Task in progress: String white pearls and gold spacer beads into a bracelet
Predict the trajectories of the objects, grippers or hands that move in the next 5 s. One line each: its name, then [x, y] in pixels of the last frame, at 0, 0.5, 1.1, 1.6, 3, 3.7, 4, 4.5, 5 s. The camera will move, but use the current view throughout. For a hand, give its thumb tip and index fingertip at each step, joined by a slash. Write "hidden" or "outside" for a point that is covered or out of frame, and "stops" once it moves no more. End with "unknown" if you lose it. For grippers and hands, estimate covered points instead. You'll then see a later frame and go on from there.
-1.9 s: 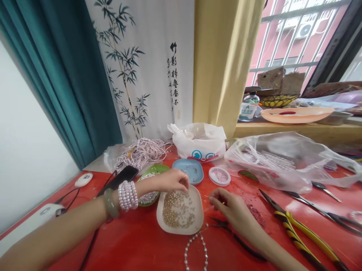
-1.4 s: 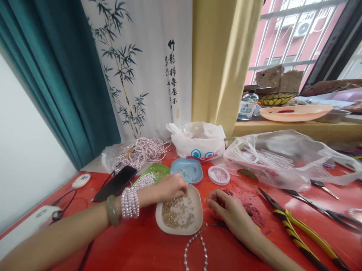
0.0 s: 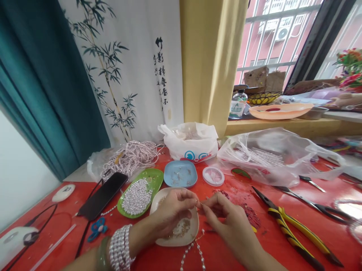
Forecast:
pearl and gold bead bracelet strand: [193, 254] [193, 254] [192, 262] [193, 269] outside [198, 262] [198, 257] [193, 241] [192, 238]
left hand: [199, 202]/[197, 202] [200, 205]/[198, 205] [201, 204]/[200, 206] [196, 220]/[200, 218] [189, 229]/[192, 233] [194, 224]/[194, 242] [193, 221]/[191, 230] [188, 207]/[192, 211] [189, 212]/[193, 215]
right hand: [204, 206]/[205, 212] [204, 208]/[205, 215] [202, 208]/[198, 204] [207, 211]/[200, 211] [207, 216]/[206, 224] [192, 231]/[194, 238] [190, 232]/[188, 241] [193, 225]/[189, 230] [195, 214]/[187, 215]

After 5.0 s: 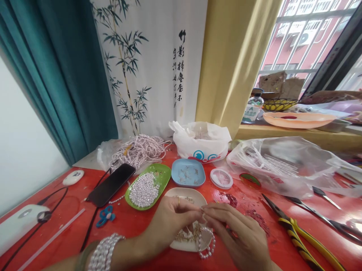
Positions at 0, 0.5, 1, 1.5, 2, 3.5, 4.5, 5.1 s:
pearl and gold bead bracelet strand: [206, 239] [205, 239] [204, 240] [203, 241] [199, 241] [198, 248] [200, 252] [200, 251]
left hand: [201, 212]/[205, 216] [200, 215]/[204, 215] [201, 212]/[205, 209] [203, 214]/[198, 196] [202, 218]/[202, 214] [155, 177]/[156, 177] [203, 213]/[199, 210] [203, 220]/[200, 214]
right hand: [210, 216]/[202, 215] [210, 217]/[203, 217] [210, 213]/[202, 215] [203, 210]/[203, 222] [204, 211]/[202, 224] [207, 200]/[207, 208] [203, 218]/[206, 230] [205, 218]/[205, 229]

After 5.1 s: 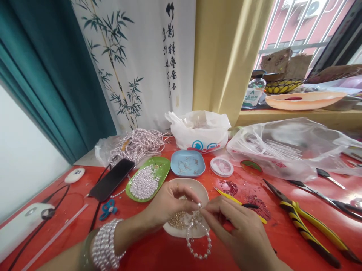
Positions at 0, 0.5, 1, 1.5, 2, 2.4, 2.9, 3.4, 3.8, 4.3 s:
pearl and gold bead bracelet strand: [199, 239] [197, 238] [196, 238] [197, 237] [198, 237] [198, 234] [199, 225] [195, 233] [184, 238] [176, 246]
left hand: [202, 209]/[199, 203] [201, 214]/[198, 210] [202, 210]/[197, 209] [200, 209]/[204, 206] [196, 203]/[200, 201] [193, 227]/[193, 225] [191, 212]/[197, 206] [189, 217]/[202, 207] [207, 235]/[204, 224] [206, 235]/[209, 236]
right hand: [204, 207]/[204, 218] [197, 214]/[203, 227] [196, 207]/[207, 221] [202, 210]/[197, 209] [202, 208]/[202, 212] [205, 201]/[210, 204] [214, 206]/[216, 212] [215, 211]/[218, 217] [214, 216]/[216, 221] [213, 217]/[215, 222]

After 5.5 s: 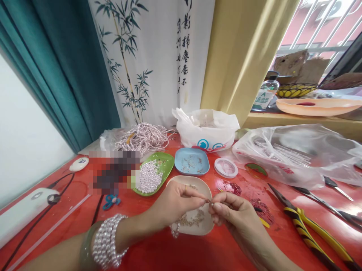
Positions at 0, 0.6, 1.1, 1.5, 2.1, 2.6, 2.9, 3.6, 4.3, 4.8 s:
pearl and gold bead bracelet strand: [176, 227] hidden hidden hidden [208, 202] [201, 221] [203, 221] [201, 219] [197, 212] [195, 213]
left hand: [204, 203]/[211, 203] [205, 203]/[212, 201] [210, 207]/[217, 202] [209, 210]/[210, 197] [204, 204]/[209, 193] [212, 209]/[215, 222] [208, 206]/[208, 216] [211, 211]/[209, 210] [200, 197]/[201, 202] [197, 200]/[200, 204]
right hand: [210, 203]/[213, 207] [207, 200]/[209, 208] [209, 198]/[211, 201] [209, 198]/[208, 206] [212, 196]/[210, 200] [212, 201]/[215, 212] [217, 199]/[218, 212] [218, 199]/[219, 212] [206, 201]/[204, 207] [202, 202]/[202, 204]

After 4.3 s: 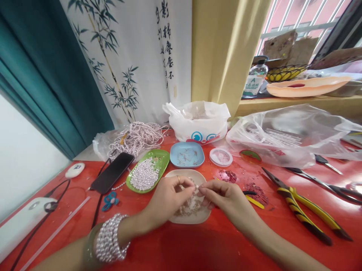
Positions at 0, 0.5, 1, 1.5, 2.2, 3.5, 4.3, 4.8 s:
left hand: [194, 188]/[196, 192] [192, 190]/[195, 194] [186, 183]/[187, 186] [182, 180]/[181, 186] [188, 181]/[185, 192] [190, 187]/[188, 198] [195, 185]/[191, 199] [195, 183]/[192, 198]
right hand: [200, 190]/[199, 197] [197, 192]/[197, 194] [199, 194]/[200, 196] [198, 193]/[199, 195] [199, 184]/[201, 187] [198, 190]/[199, 191] [198, 191]/[199, 184] [201, 187]/[205, 186]

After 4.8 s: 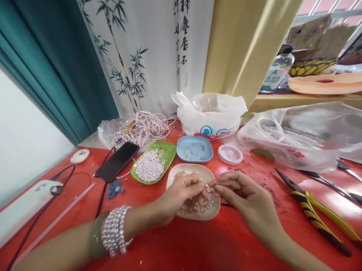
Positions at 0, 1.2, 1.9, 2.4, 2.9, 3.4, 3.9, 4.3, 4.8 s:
left hand: [208, 181]/[203, 195] [205, 189]/[201, 202] [203, 187]/[200, 201] [204, 188]/[200, 201] [202, 188]/[203, 202] [205, 186]/[205, 198] [206, 185]/[205, 196] [207, 185]/[205, 196] [202, 176]/[207, 190]
right hand: [214, 186]/[218, 184] [213, 181]/[212, 181] [210, 180]/[210, 180] [210, 182]/[210, 183] [211, 182]/[213, 184] [213, 188]/[214, 188] [214, 191]/[214, 192] [215, 190]/[213, 192] [216, 187]/[215, 195]

